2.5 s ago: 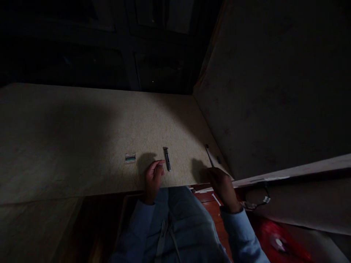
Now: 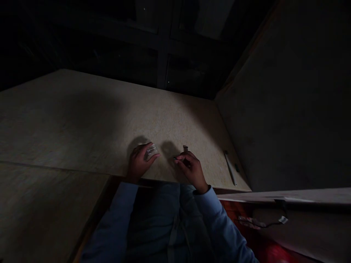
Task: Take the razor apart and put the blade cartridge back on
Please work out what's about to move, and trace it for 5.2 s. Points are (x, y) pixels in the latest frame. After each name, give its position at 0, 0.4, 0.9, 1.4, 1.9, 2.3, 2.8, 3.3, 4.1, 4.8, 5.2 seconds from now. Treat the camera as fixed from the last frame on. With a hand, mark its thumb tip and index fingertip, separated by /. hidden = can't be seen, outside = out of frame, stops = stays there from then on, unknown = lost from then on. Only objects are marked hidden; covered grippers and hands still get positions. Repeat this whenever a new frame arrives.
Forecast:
razor handle: (186, 150) (186, 150) (186, 150) (186, 150) (186, 150) (186, 150) (186, 150) (186, 150) (187, 156) (188, 168) (191, 170)
clear plastic cartridge case: (151, 152) (178, 152) (201, 158) (221, 162) stops
blade cartridge with green strip: (176, 159) (218, 165) (230, 173) (228, 173) (211, 168) (203, 165) (202, 165) (202, 162) (229, 169) (219, 170) (211, 164)
left hand: (158, 154)/(153, 144) (184, 156)/(180, 143) unknown
right hand: (176, 161)/(176, 160) (215, 168)/(214, 167) (227, 175)/(224, 168) (224, 176)/(220, 172) (208, 171)/(206, 165) (204, 165)/(200, 161) (201, 167)/(195, 164) (204, 168)/(197, 162) (234, 167)/(216, 167) (220, 174)/(210, 166) (206, 171)/(205, 162)

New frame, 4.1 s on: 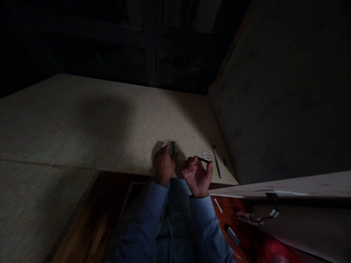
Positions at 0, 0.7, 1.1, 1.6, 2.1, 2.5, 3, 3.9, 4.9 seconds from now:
razor handle: (173, 150) (166, 161) (164, 162) (173, 165) stops
blade cartridge with green strip: (203, 160) (192, 161) (180, 155) (184, 163) (184, 163) (182, 163) (181, 164) (180, 165) (178, 163)
left hand: (176, 152)/(170, 146) (170, 160)/(168, 159) (159, 153)/(171, 162) (173, 161)/(173, 173) (172, 161)/(172, 173) (173, 160)/(170, 173) (174, 162)/(171, 174) (173, 166)/(174, 174) (172, 165)/(166, 178)
right hand: (211, 159)/(195, 160) (195, 166)/(189, 159) (178, 163)/(179, 154) (185, 172)/(181, 159) (186, 173)/(182, 158) (185, 171)/(181, 157) (182, 173)/(179, 158) (180, 175)/(178, 159) (177, 173)/(177, 158)

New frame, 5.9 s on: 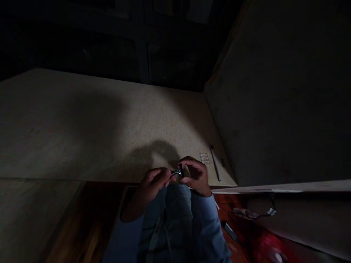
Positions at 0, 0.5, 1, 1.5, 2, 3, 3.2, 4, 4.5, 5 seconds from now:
razor handle: (174, 174) (182, 172) (190, 171) (194, 158) (195, 155) (198, 158) stops
blade cartridge with green strip: (181, 170) (189, 168) (194, 154) (191, 146) (193, 147) (197, 146) stops
dark blade cartridge: (223, 164) (223, 164) (223, 164) (223, 164) (223, 164) hidden hidden hidden hidden (208, 157)
left hand: (173, 170)/(168, 183) (180, 170)/(175, 184) (196, 164)/(193, 166) (195, 154)/(194, 157) (197, 153)/(196, 152) (194, 152)/(196, 150) (194, 152)/(197, 150) (194, 154)/(197, 151) (192, 155)/(195, 153) (192, 156)/(194, 153)
right hand: (181, 181)/(179, 166) (189, 177)/(187, 166) (204, 167)/(201, 166) (200, 169)/(196, 166) (205, 167)/(200, 164) (209, 160)/(204, 149) (206, 159)/(203, 151) (224, 165)/(221, 163) (222, 164)/(217, 162) (213, 160)/(208, 157)

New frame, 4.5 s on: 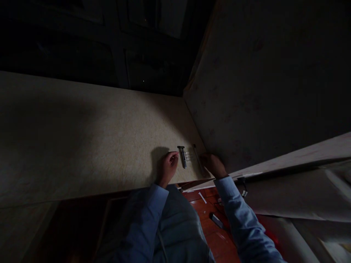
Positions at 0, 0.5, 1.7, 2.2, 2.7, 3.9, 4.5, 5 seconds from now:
right hand: (204, 160)/(199, 159) (196, 158)/(191, 156) (193, 160)/(189, 159) (193, 159)/(188, 157) (193, 158)/(188, 157) (192, 160)/(190, 159) (194, 160)/(189, 158) (196, 159)/(189, 159)

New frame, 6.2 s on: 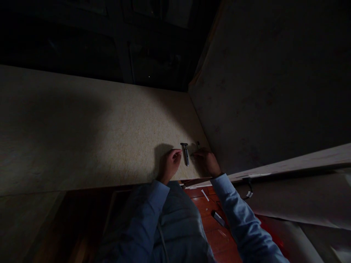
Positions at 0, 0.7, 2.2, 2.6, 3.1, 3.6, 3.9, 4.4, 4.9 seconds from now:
left hand: (180, 154)/(183, 152) (180, 154)/(183, 152) (167, 159)/(168, 156) (144, 163)/(147, 160) (148, 168)/(152, 164) stops
right hand: (197, 156)/(191, 155) (200, 157)/(192, 156) (168, 173)/(164, 173) (151, 170)/(146, 171) (151, 173)/(147, 173) (151, 173)/(147, 174) (151, 173)/(146, 175) (152, 173)/(146, 174) (157, 171)/(151, 169)

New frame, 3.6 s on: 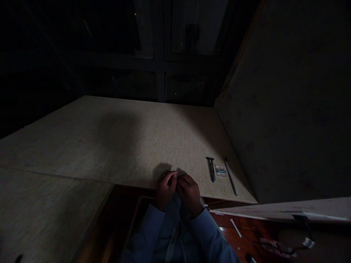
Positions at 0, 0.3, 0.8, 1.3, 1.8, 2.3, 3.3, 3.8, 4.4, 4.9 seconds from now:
right hand: (177, 182)/(173, 182) (177, 182)/(173, 182) (178, 182)/(173, 182) (182, 181)/(177, 178) (184, 182)/(177, 179) (183, 178)/(178, 180) (183, 180)/(179, 180) (186, 183)/(180, 187) stops

